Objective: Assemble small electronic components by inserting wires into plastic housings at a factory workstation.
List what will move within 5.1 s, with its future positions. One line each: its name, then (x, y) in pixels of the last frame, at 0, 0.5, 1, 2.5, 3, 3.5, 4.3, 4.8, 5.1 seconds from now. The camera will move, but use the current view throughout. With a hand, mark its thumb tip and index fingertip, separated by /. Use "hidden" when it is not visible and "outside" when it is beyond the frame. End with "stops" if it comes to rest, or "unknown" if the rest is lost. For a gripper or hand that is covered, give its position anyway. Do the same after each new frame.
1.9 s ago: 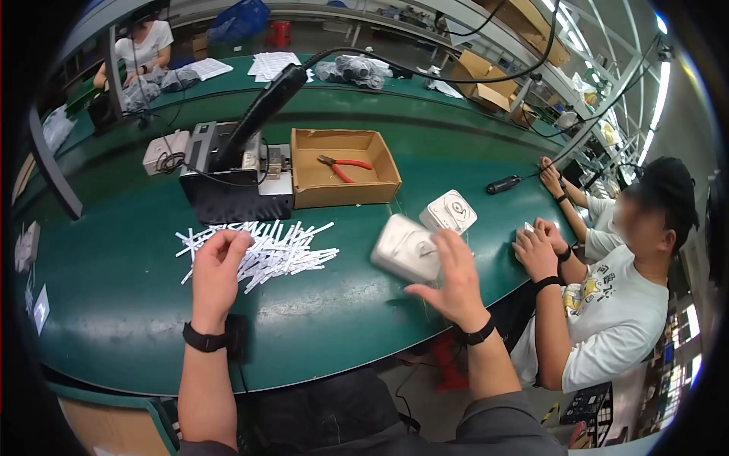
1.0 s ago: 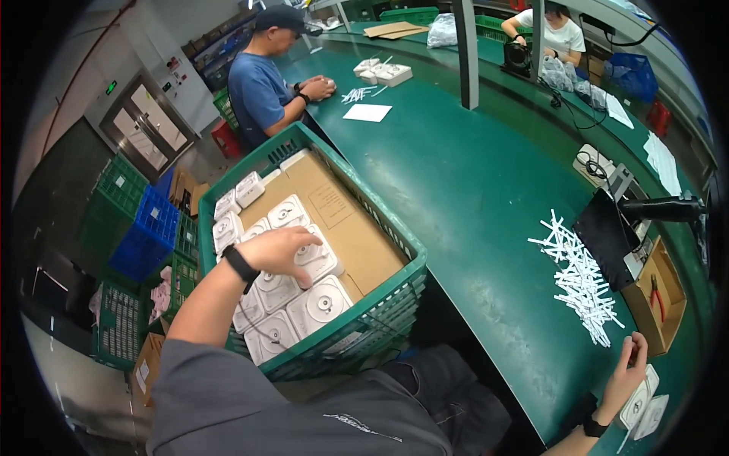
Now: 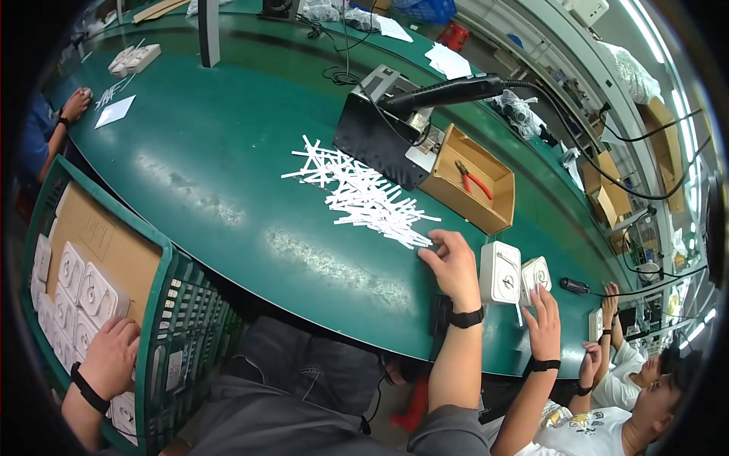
white square plastic housing: (123, 343) (106, 340) (89, 336) (366, 282) stops
thin white strip: hidden (418, 237) (424, 232) (410, 237) (397, 254) (397, 249) (394, 254) (390, 265) (392, 271)
left hand: (139, 363)/(140, 340) (137, 371)/(139, 340) (96, 365)/(65, 303) (385, 217)/(389, 209) (384, 234)/(387, 227) (387, 245)/(392, 238) (384, 251)/(390, 245) (382, 260)/(389, 255) (381, 250)/(385, 243)
right hand: (425, 249)/(433, 238) (426, 247)/(430, 244) (440, 236)/(437, 233) (428, 251)/(430, 245) (439, 262)/(441, 246) (394, 257)/(398, 249) (390, 261)/(394, 257) (387, 272)/(389, 267) (392, 278)/(395, 272)

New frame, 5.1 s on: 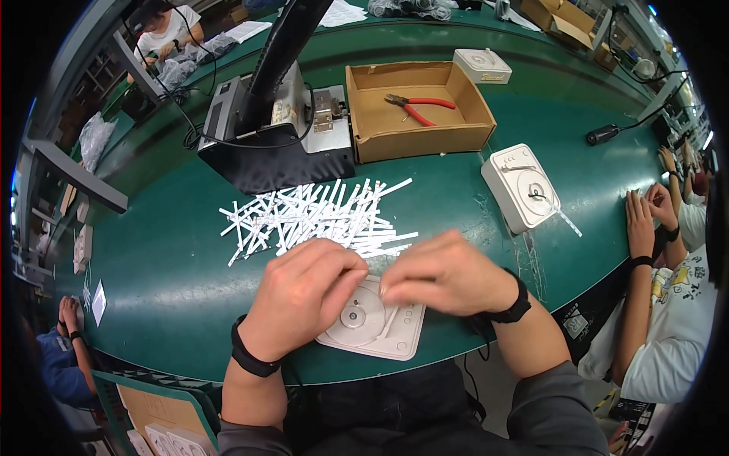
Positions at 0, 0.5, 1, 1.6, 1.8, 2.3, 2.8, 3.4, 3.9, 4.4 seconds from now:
white square plastic housing: (371, 318) (370, 311) (359, 319) (366, 293) (352, 281) (345, 300) (321, 300) stops
thin white strip: (384, 291) (394, 229) (382, 286) (445, 275) (436, 262) (412, 254) (387, 246) (382, 259) (368, 269) (361, 310)
left hand: (358, 275)/(353, 266) (373, 351)/(356, 294) (320, 333)/(293, 289) (379, 326)/(376, 276) (372, 306)/(371, 281) (371, 326)/(347, 287) (325, 318)/(320, 292) (325, 300)/(318, 294) stops
right hand: (387, 300)/(389, 288) (395, 230)/(396, 228) (380, 287)/(385, 282) (409, 252)/(415, 259) (403, 232)/(403, 239) (396, 235)/(407, 245) (387, 252)/(389, 255) (384, 259)/(385, 262) (373, 269)/(369, 269) (366, 315)/(359, 317)

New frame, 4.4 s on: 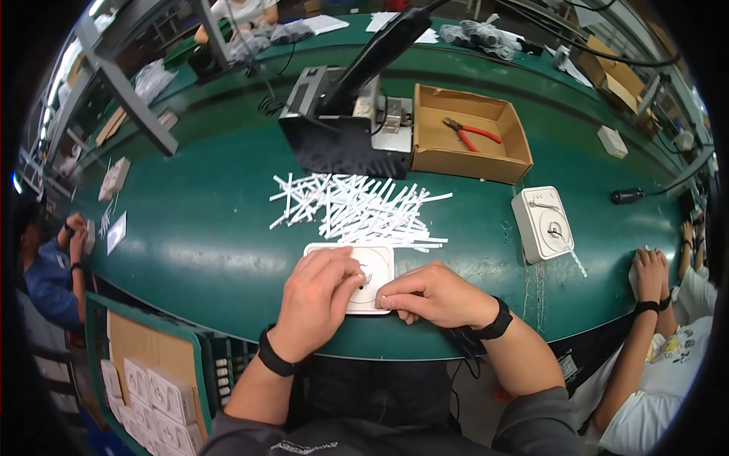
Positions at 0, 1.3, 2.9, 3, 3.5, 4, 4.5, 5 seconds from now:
white square plastic housing: (351, 278) (340, 281) (332, 276) (332, 276) (333, 274) (338, 282) (347, 282) (576, 220)
thin white strip: (382, 300) (407, 288) (412, 299) (410, 300) (409, 297) (396, 297) hidden hidden
left hand: (353, 281)/(353, 277) (376, 293)/(372, 289) (372, 296)/(367, 294) (371, 296)/(366, 293) (370, 293)/(363, 292) (369, 304)/(364, 296) (315, 315)/(296, 289) (339, 313)/(315, 286)
right hand: (385, 305)/(378, 306) (401, 291)/(403, 288) (392, 299)/(389, 296) (389, 300)/(385, 298) (393, 297)/(393, 295) (392, 302)/(393, 297) (382, 322)/(358, 258) (571, 250)/(599, 222)

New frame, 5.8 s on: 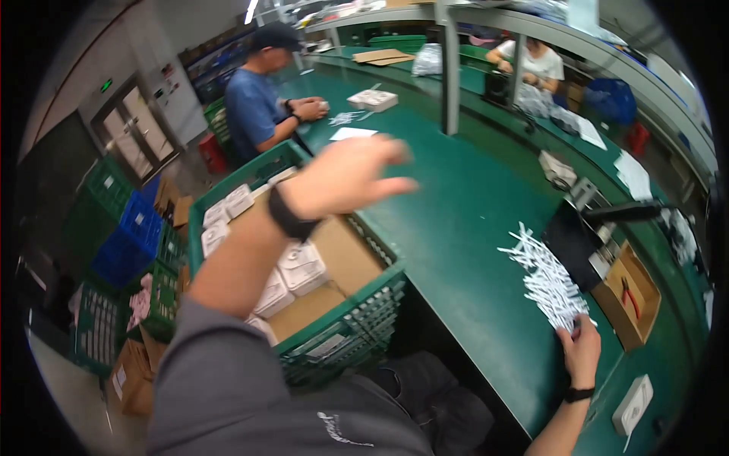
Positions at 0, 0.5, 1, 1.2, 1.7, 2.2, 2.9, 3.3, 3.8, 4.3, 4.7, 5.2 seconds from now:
white square plastic housing: (301, 266) (294, 259) (290, 257) (292, 245) (516, 324) (538, 346) (533, 347) (528, 358) (518, 328) stops
thin white strip: hidden hidden hidden hidden (595, 300) (595, 316) (586, 326) (589, 320) (583, 326) (558, 316) (552, 323) (552, 323)
left hand: (407, 190)/(398, 162) (284, 292)/(290, 230) (286, 277)/(293, 223) (285, 262)/(289, 216) (464, 339)/(536, 335) (512, 328)/(542, 313) (539, 331)/(547, 328) (540, 361)/(544, 357) (520, 326)/(525, 324) (523, 319)/(526, 317) (525, 323)/(527, 319) (526, 325)/(525, 322)
right hand: (561, 332)/(575, 322) (565, 326)/(574, 326) (556, 331)/(557, 334) (559, 324)/(561, 327) (575, 313)/(572, 313) (589, 316)/(589, 313) (583, 318)/(592, 310) (583, 316)/(585, 311) (574, 317)/(569, 314) (546, 326)/(545, 321) (538, 331)/(540, 325) (537, 332)/(539, 325)

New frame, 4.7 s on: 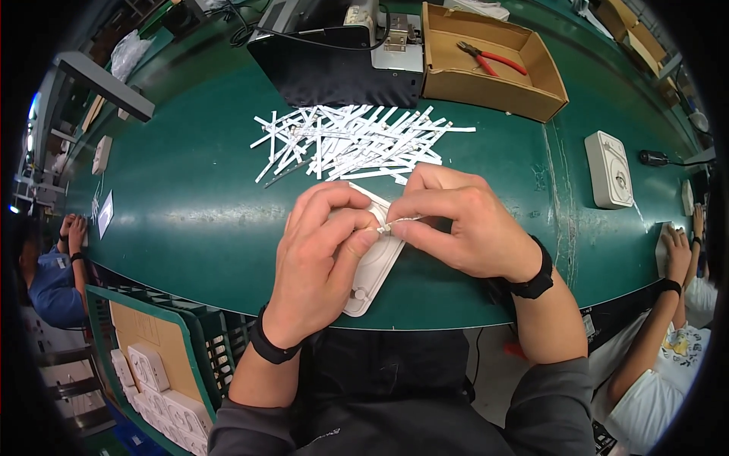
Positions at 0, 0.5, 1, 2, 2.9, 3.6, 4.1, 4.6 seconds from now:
white square plastic housing: (364, 249) (368, 250) (366, 250) (358, 249) (391, 256) (603, 172) stops
white square plastic housing: (148, 366) (148, 366) (148, 366) (148, 366) (148, 366) (148, 366) (148, 366) (157, 346)
thin white strip: (399, 223) (397, 227) (388, 236) (380, 242) hidden (636, 202) stops
left hand: (370, 234)/(369, 226) (374, 238)/(369, 233) (373, 241)/(369, 240) (371, 241)/(366, 240) (304, 259)/(297, 236) (346, 272)/(330, 250) (162, 393)/(135, 367) (172, 358)/(135, 336)
right hand: (399, 229)/(393, 219) (398, 232)/(392, 222) (400, 238)/(394, 230) (390, 238)/(380, 231) (378, 315)/(406, 219) (514, 171)/(534, 138) (465, 178)/(468, 172) (458, 194)/(468, 186)

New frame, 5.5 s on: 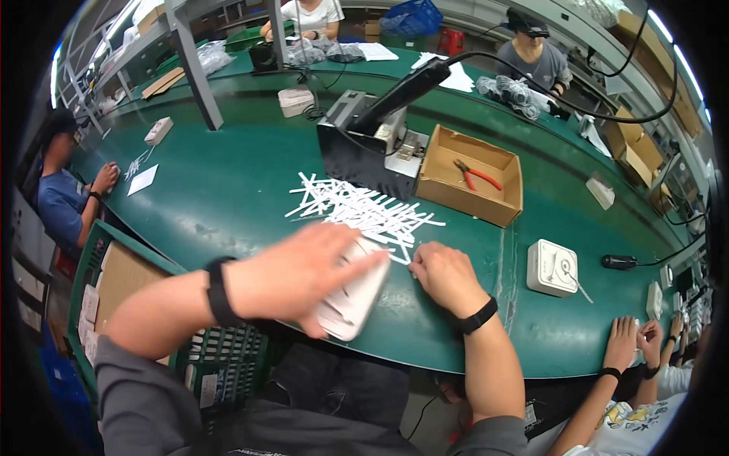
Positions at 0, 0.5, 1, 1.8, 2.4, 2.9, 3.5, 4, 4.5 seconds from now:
white square plastic housing: (347, 291) (373, 302) (373, 302) (373, 302) (373, 302) (399, 268) (406, 257) (380, 267) (385, 273)
thin white strip: hidden hidden (418, 228) (461, 244) (463, 272) (448, 212) (446, 221) (425, 252) (423, 244)
pile of thin white strips: (362, 211) (362, 211) (352, 209) (292, 193) (295, 191) (298, 200) stops
left hand: (320, 327)/(379, 242) (365, 288)/(379, 245) (376, 254)/(395, 243) (353, 245)/(370, 235) (348, 252)/(362, 229) (364, 297)/(408, 281) (397, 264)/(418, 249) (370, 259)/(389, 256) (391, 271)/(399, 264)
right hand: (414, 264)/(421, 264) (412, 268)/(418, 254) (429, 236)/(432, 228) (461, 257)/(461, 261) (474, 280)/(469, 282) (453, 225)/(446, 222) (443, 226)/(441, 230) (422, 239)/(416, 245) (424, 243)/(420, 245)

